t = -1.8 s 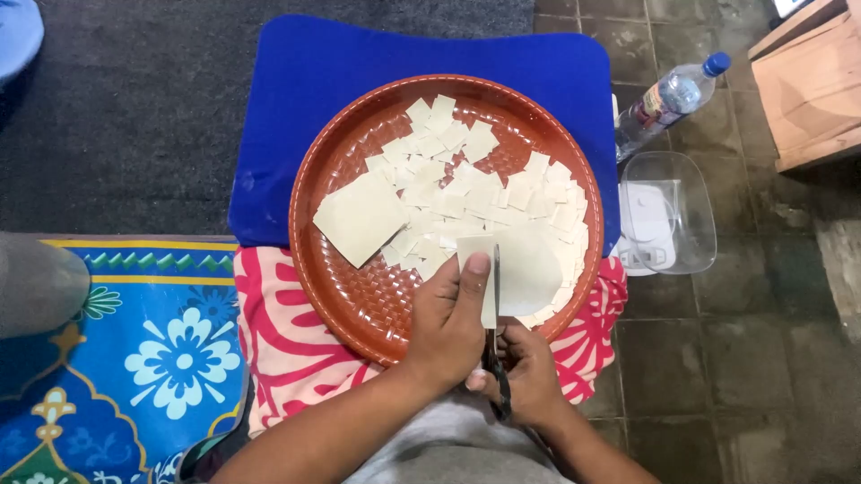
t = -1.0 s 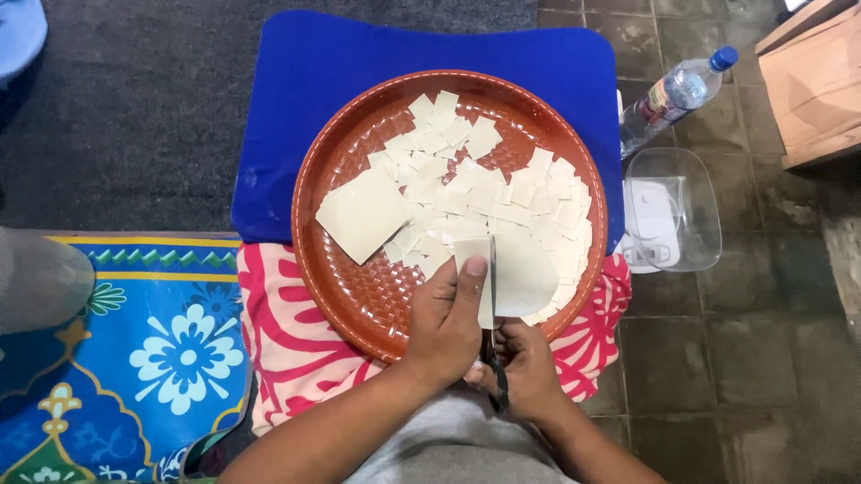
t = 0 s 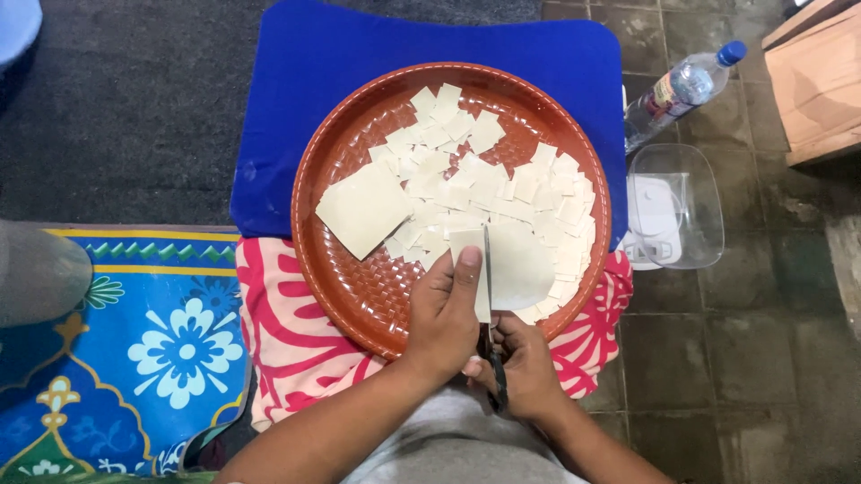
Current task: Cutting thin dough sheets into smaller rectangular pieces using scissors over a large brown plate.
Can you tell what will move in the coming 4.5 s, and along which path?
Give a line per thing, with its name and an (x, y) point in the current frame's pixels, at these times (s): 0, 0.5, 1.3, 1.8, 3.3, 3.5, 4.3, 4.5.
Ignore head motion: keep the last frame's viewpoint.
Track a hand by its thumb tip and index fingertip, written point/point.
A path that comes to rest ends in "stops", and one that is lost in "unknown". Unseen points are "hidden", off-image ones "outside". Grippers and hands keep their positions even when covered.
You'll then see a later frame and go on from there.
black-handled scissors: (490, 328) (489, 327) (487, 317) (490, 327) (564, 230) (566, 233) (568, 233) (605, 230)
thin dough sheet: (502, 272) (503, 274) (497, 262) (457, 239) (499, 321) (499, 322) (501, 290) (520, 287)
left hand: (472, 258)/(485, 288) (473, 258)/(491, 283) (457, 239)/(489, 248) (418, 219)/(448, 209) (488, 296)/(507, 262) (491, 301)/(508, 261) (502, 306)/(488, 238) (488, 294)/(488, 253)
right hand: (464, 367)/(468, 331) (465, 368)/(469, 336) (463, 350)/(467, 325) (471, 373)/(478, 353) (519, 288)/(528, 249) (522, 293)/(529, 251) (526, 267)/(537, 240) (549, 254)/(567, 230)

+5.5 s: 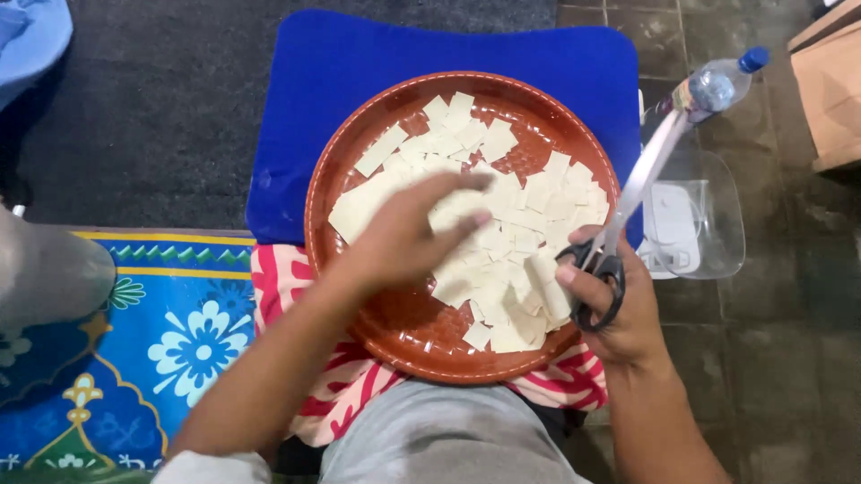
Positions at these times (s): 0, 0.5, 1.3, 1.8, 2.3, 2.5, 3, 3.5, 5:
black-handled scissors: (615, 231) (581, 236) (568, 254) (564, 258) (568, 257) (577, 263) (601, 250) (609, 243) (592, 237)
thin dough sheet: (546, 282) (513, 308) (489, 285) (488, 290) (488, 291) (490, 307) (497, 297) (500, 295) (488, 291)
left hand: (475, 222)/(490, 182) (491, 300)/(501, 273) (461, 269)/(458, 255) (463, 269)/(461, 254) (466, 270)/(464, 256) (484, 288)/(480, 276) (484, 322)/(476, 261) (489, 321)/(483, 289) (472, 277)/(489, 267)
right hand: (558, 274)/(576, 239) (537, 283)/(550, 247) (512, 287)/(537, 257) (515, 293)/(539, 259) (508, 296)/(535, 263) (508, 298)/(536, 262) (532, 283)/(561, 251) (536, 277)/(564, 245) (536, 268)/(551, 242)

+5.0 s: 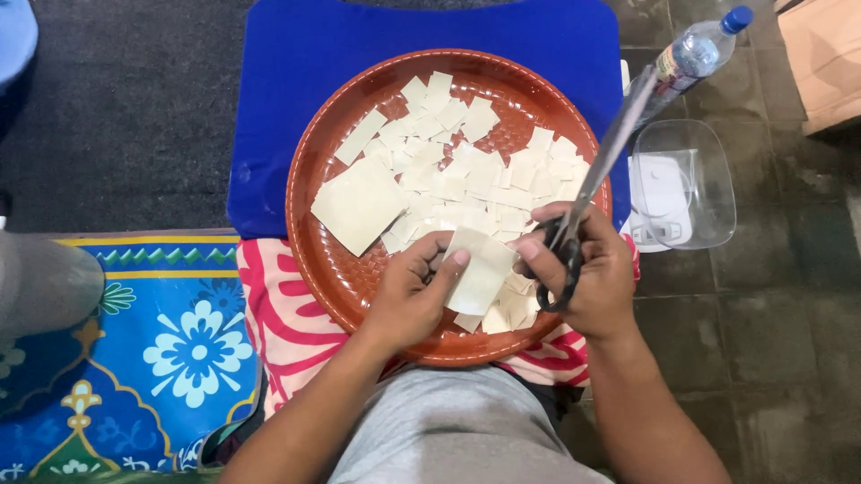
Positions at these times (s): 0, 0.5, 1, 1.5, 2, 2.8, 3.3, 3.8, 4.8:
black-handled scissors: (581, 210) (577, 220) (497, 315) (493, 315) (489, 310) (497, 307) (488, 309) stops
thin dough sheet: (478, 272) (448, 227) (407, 174) (428, 185) (445, 200) (471, 210) (467, 209) (460, 208) (464, 215)
left hand: (461, 258)/(477, 247) (423, 207)/(435, 197) (373, 171)/(392, 156) (399, 186)/(415, 163) (421, 198)/(437, 181) (451, 208)/(466, 188) (448, 210)/(460, 190) (442, 207)/(450, 185) (443, 212)/(451, 188)
right hand: (525, 245)/(540, 218) (519, 253)/(537, 224) (482, 367)/(478, 330) (475, 361)/(470, 325) (476, 363)/(468, 323) (479, 371)/(471, 316) (465, 365)/(461, 316) (467, 366)/(458, 321) (472, 370)/(465, 325)

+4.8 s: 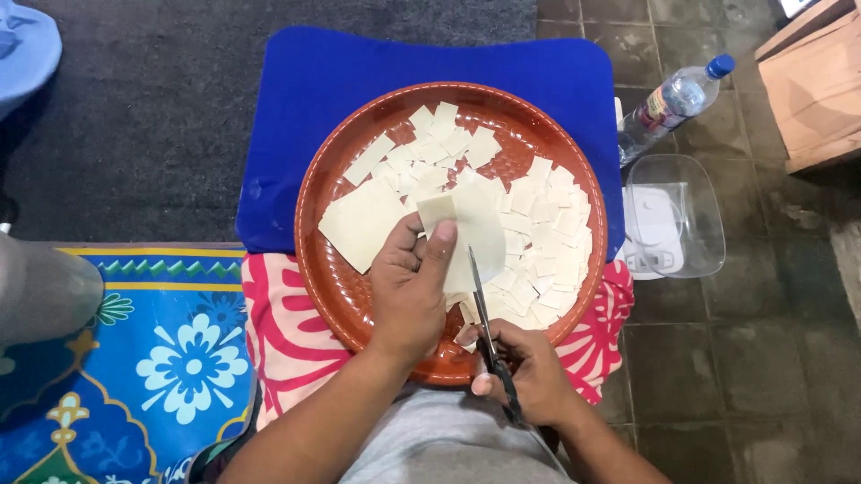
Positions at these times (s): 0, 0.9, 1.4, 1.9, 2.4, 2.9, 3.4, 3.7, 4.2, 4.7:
thin dough sheet: (464, 238) (471, 241) (480, 255) (479, 253) (484, 249) (488, 252) (489, 254) (490, 254) (490, 256) (495, 261)
left hand: (445, 235)/(453, 214) (454, 241)/(461, 219) (464, 255)/(472, 235) (463, 250)/(475, 231) (470, 249)/(485, 242) (474, 248)/(479, 237) (478, 251)/(480, 238) (477, 253)/(477, 239) (470, 251)/(466, 236) (474, 253)/(474, 239)

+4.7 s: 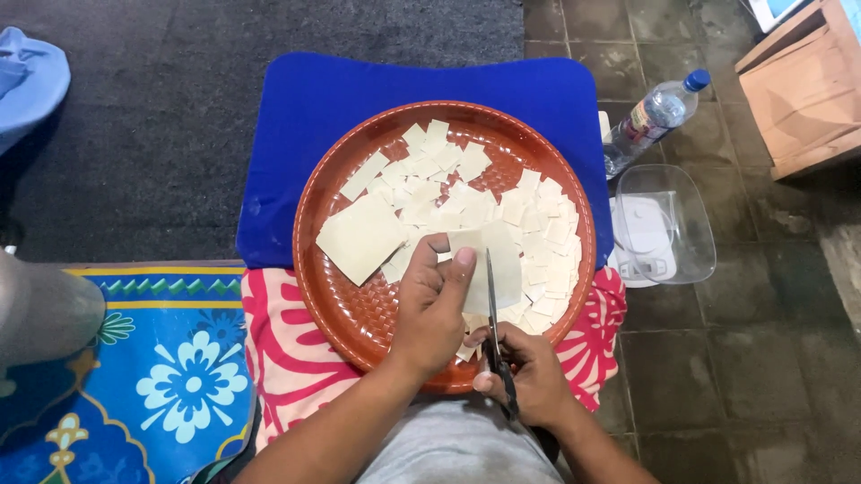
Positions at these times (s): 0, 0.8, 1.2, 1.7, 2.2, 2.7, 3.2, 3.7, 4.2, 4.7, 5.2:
black-handled scissors: (494, 328) (493, 330) (494, 331) (495, 327) (496, 326) (491, 320) (480, 337) (531, 315) (570, 274) (539, 265) (598, 266)
thin dough sheet: (484, 268) (483, 269) (484, 271) (484, 274) (488, 279) (485, 277) (440, 267) (434, 303) (427, 300) (439, 306) (434, 286)
rectangular dough strip: hidden hidden hidden hidden hidden hidden hidden (452, 308) (441, 321) (466, 324) (485, 281)
left hand: (464, 260)/(464, 247) (463, 262)/(463, 248) (466, 265)/(468, 253) (466, 267)/(468, 254) (473, 272)/(470, 259) (464, 268)/(463, 256) (419, 249)/(429, 244) (434, 297)/(433, 277) (442, 299)/(437, 274) (448, 296)/(461, 290) (460, 291)/(455, 285)
right hand: (472, 382)/(470, 347) (472, 383)/(471, 348) (473, 387)/(471, 347) (472, 378)/(471, 344) (472, 377)/(475, 343) (470, 364)/(471, 340) (467, 378)/(466, 368) (514, 355)/(510, 331) (526, 325)/(538, 293) (493, 302)/(514, 273) (523, 286)/(559, 261)

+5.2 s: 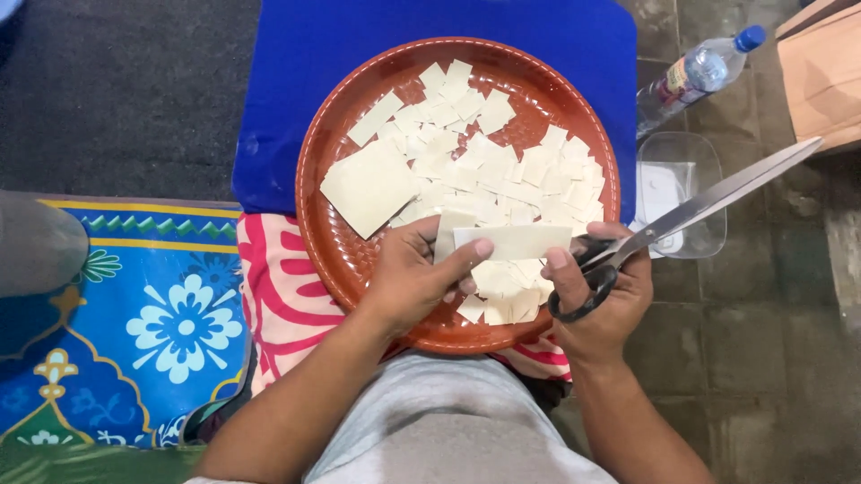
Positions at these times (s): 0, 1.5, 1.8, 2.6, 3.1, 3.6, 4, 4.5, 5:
black-handled scissors: (643, 238) (504, 297) (507, 295) (504, 291) (508, 289) (511, 291) (505, 298) (500, 301) (503, 290)
thin dough sheet: (453, 242) (447, 225) (457, 237) (456, 237) (462, 238) (462, 229) (454, 217) (464, 226) (474, 234)
rectangular dough strip: (511, 242) (483, 202) (497, 219) (493, 223) (498, 227) (488, 207) (478, 188) (492, 200) (498, 219)
left hand: (484, 251)/(476, 242) (461, 206)/(470, 194) (466, 221)/(479, 203) (455, 217)/(474, 204) (463, 220)/(475, 215) (466, 204)/(482, 195) (466, 189)/(474, 175) (482, 202)/(484, 191) (487, 215)/(496, 198)
right hand: (554, 252)/(596, 228) (478, 360)/(478, 306) (475, 348)/(483, 302) (475, 347)/(481, 300) (475, 343)/(484, 302) (484, 341)/(483, 303) (481, 348)/(482, 311) (475, 354)/(477, 311) (476, 333)/(481, 300)

